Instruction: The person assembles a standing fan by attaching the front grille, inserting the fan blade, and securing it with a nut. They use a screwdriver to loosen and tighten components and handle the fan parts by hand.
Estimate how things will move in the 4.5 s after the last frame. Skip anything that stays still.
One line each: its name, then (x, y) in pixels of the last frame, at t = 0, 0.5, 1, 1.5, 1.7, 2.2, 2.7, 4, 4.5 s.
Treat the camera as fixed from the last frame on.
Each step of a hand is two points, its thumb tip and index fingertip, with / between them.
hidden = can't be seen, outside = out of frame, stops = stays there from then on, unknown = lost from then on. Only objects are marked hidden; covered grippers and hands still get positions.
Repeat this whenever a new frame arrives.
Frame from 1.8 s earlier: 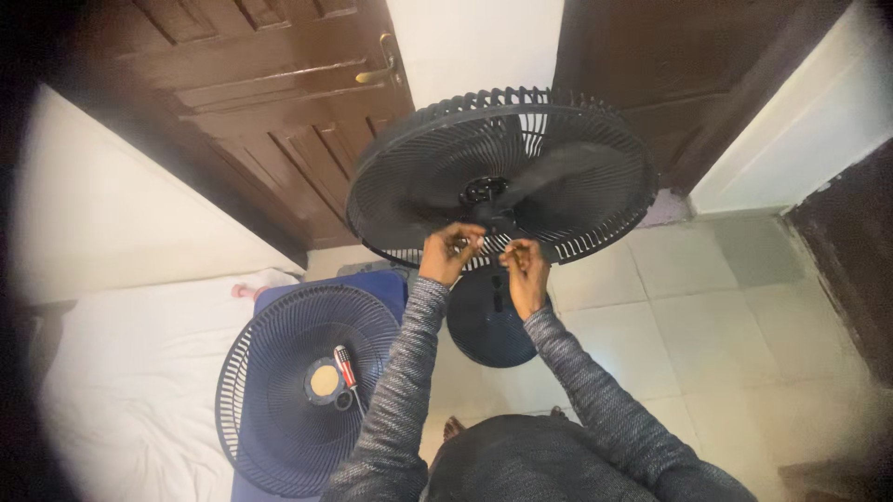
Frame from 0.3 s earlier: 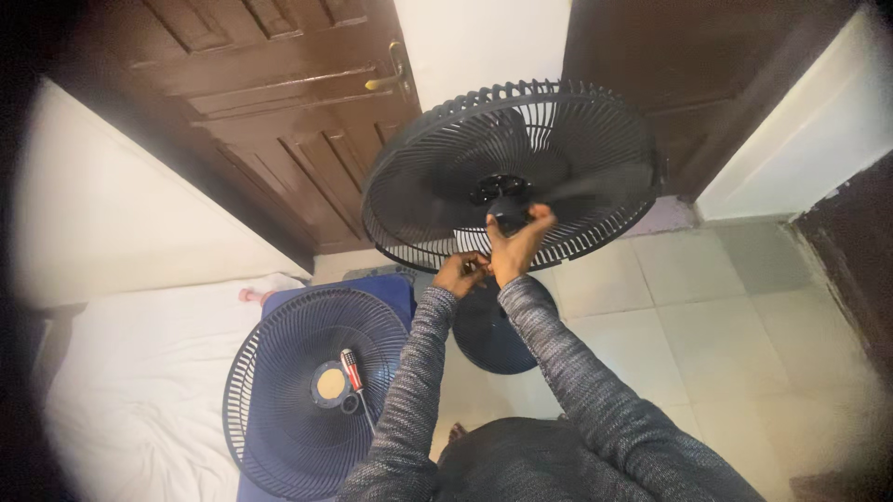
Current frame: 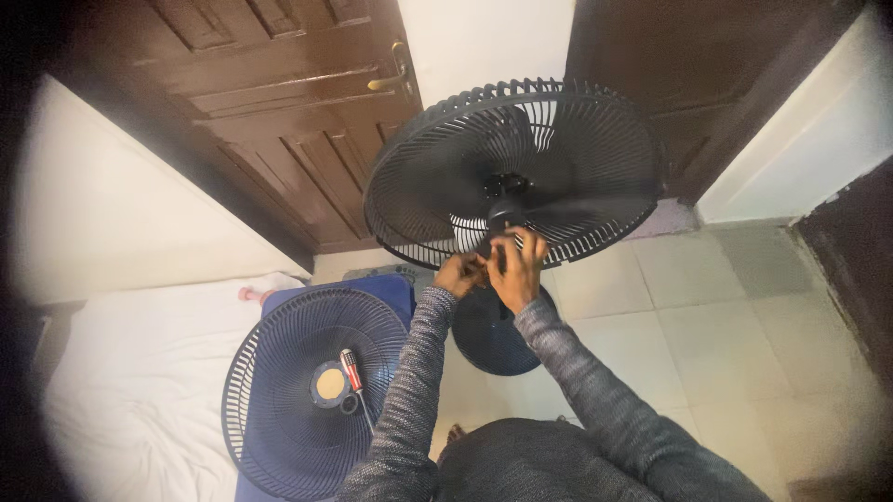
left hand: (487, 272)/(487, 269) (491, 266)/(490, 262) (483, 254)/(473, 245) (455, 243)/(469, 248) (483, 251)/(493, 249) (489, 261)/(495, 259) (491, 265)/(496, 261) (504, 238)/(482, 220) (493, 241)/(469, 262)
right hand: (494, 249)/(497, 243) (511, 243)/(512, 250) (512, 237)/(535, 233) (498, 227)/(527, 210) (480, 233)/(499, 210) (511, 255)/(522, 251) (508, 243)/(503, 251) (513, 224)/(528, 220) (505, 236)/(509, 219)

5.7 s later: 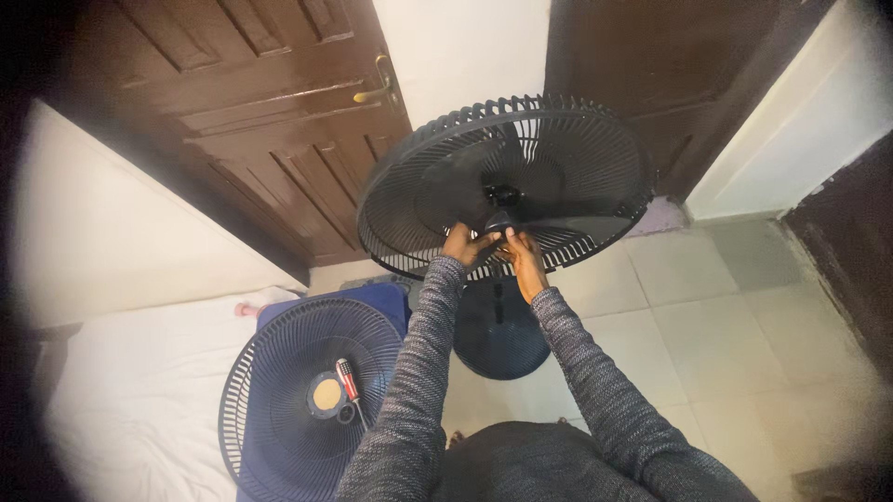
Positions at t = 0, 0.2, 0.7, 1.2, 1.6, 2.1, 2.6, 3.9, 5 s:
black fan blade: (501, 222) (499, 220) (493, 239) (493, 239) (493, 239) (493, 239) (493, 239) (506, 238) (499, 234)
black plastic blade nut: (346, 413) (346, 413) (346, 413) (343, 407) (341, 403) (352, 399) (381, 338) (508, 251) (503, 249)
left hand: (498, 235)/(479, 236) (492, 237)/(468, 227) (422, 285)/(416, 271) (345, 375)/(340, 369) (361, 409)/(346, 418) (359, 404)/(360, 408) (380, 345)/(381, 333) (496, 247)/(472, 246) (493, 247)/(477, 247)
right hand: (510, 229)/(509, 240) (509, 239)/(518, 231) (442, 285)/(441, 290) (356, 364)/(353, 364) (360, 404)/(355, 394) (356, 409)/(344, 394) (398, 334)/(392, 330) (507, 254)/(518, 255) (504, 250)/(512, 251)

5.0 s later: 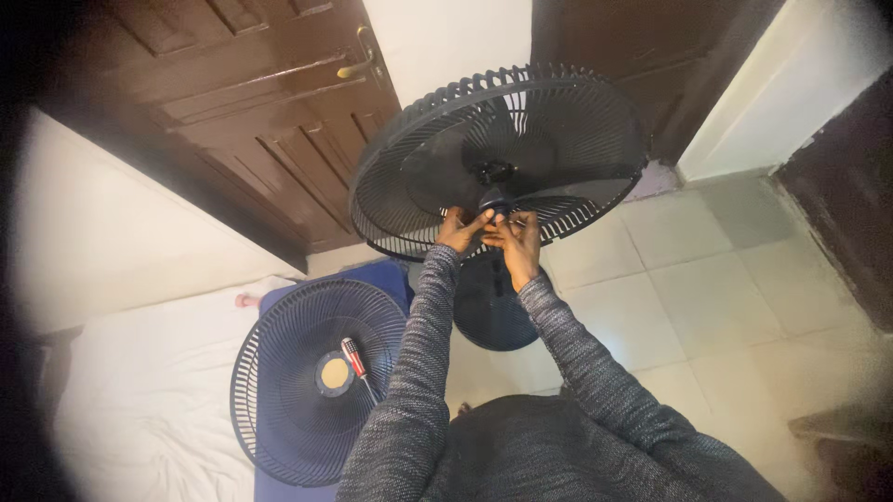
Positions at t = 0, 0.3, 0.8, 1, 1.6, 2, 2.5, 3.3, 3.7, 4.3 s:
black fan blade: (494, 199) (493, 197) (493, 195) (494, 197) (495, 198) (494, 191) (488, 191) (487, 182) stops
left hand: (489, 215)/(473, 217) (488, 214)/(474, 216) (486, 211)/(472, 214) (485, 213)/(476, 217) (488, 212)/(461, 204) (487, 212)/(493, 220) (479, 207)/(489, 223) (475, 207)/(487, 217) (478, 211)/(491, 216) (473, 203)/(495, 218)

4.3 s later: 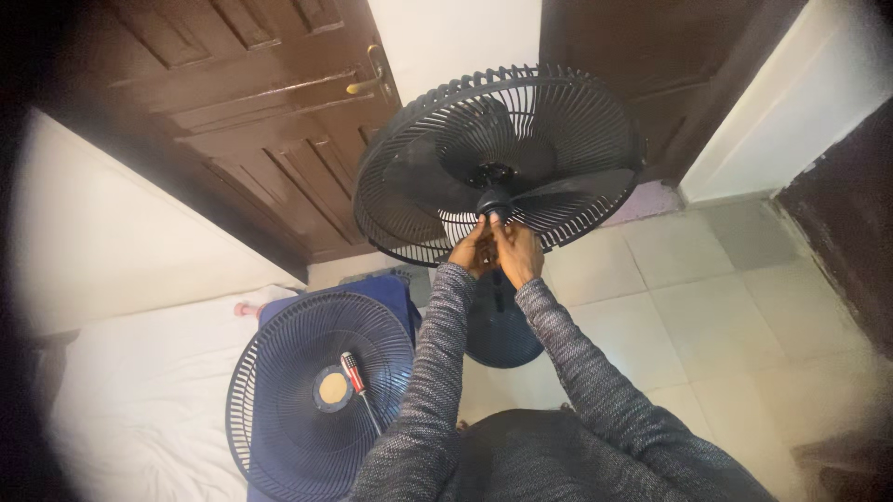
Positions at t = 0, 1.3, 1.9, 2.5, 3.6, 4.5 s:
right hand: (493, 219)/(501, 241) (499, 218)/(489, 238) (490, 207)/(494, 225) (495, 202)/(488, 231) (490, 209)/(504, 210) (483, 212)/(502, 199)

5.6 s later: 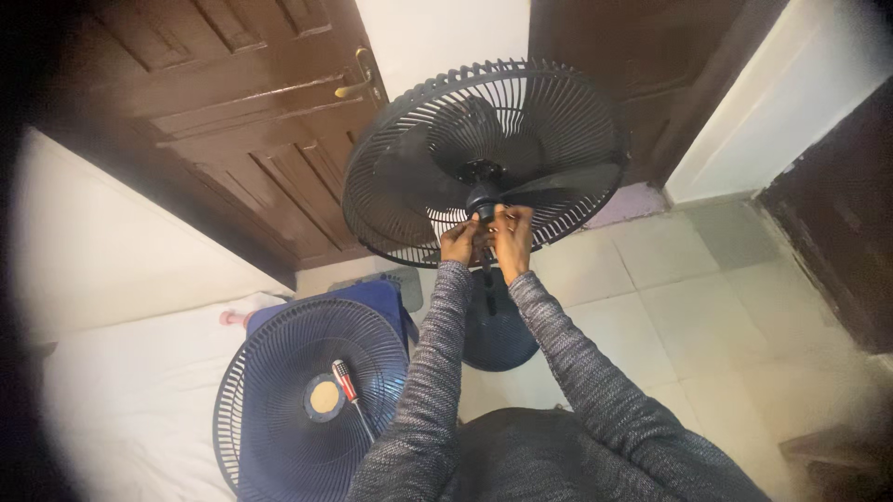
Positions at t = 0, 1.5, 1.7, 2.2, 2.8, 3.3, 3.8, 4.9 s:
left hand: (474, 220)/(480, 224) (464, 217)/(460, 223) (469, 216)/(464, 225) stops
right hand: (498, 208)/(506, 213) (480, 215)/(490, 217) (489, 206)/(493, 227) (491, 207)/(495, 215) (496, 209)/(493, 227) (488, 211)/(481, 224) (487, 214)/(484, 226) (485, 214)/(476, 227)

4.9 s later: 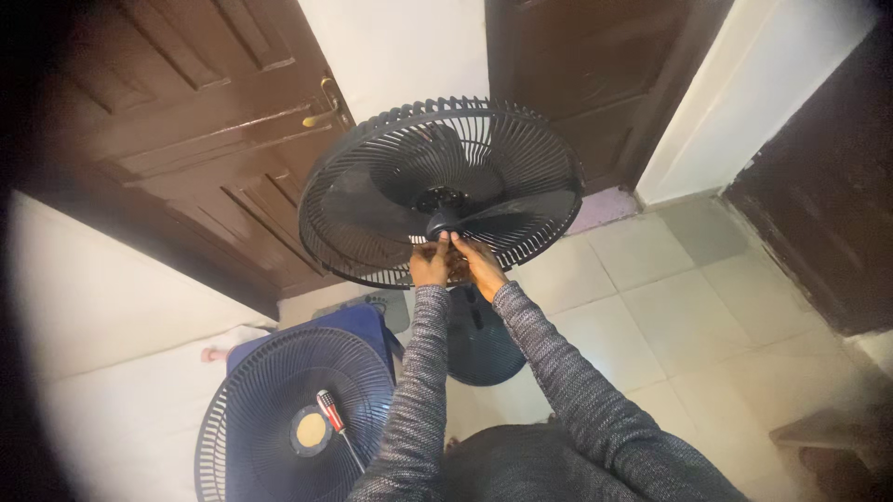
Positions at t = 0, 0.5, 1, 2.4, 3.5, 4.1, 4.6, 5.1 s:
black plastic blade nut: (442, 233) (449, 234) (451, 236) (457, 242) stops
left hand: (443, 235)/(440, 248) (443, 238)/(414, 239) (441, 235)/(434, 232) (447, 241)/(440, 248) (444, 248)/(442, 257) (449, 242)/(446, 243) stops
right hand: (455, 234)/(448, 247) (459, 235)/(452, 247) (460, 239)/(447, 248) (468, 241)/(450, 262) (455, 248)/(460, 264) stops

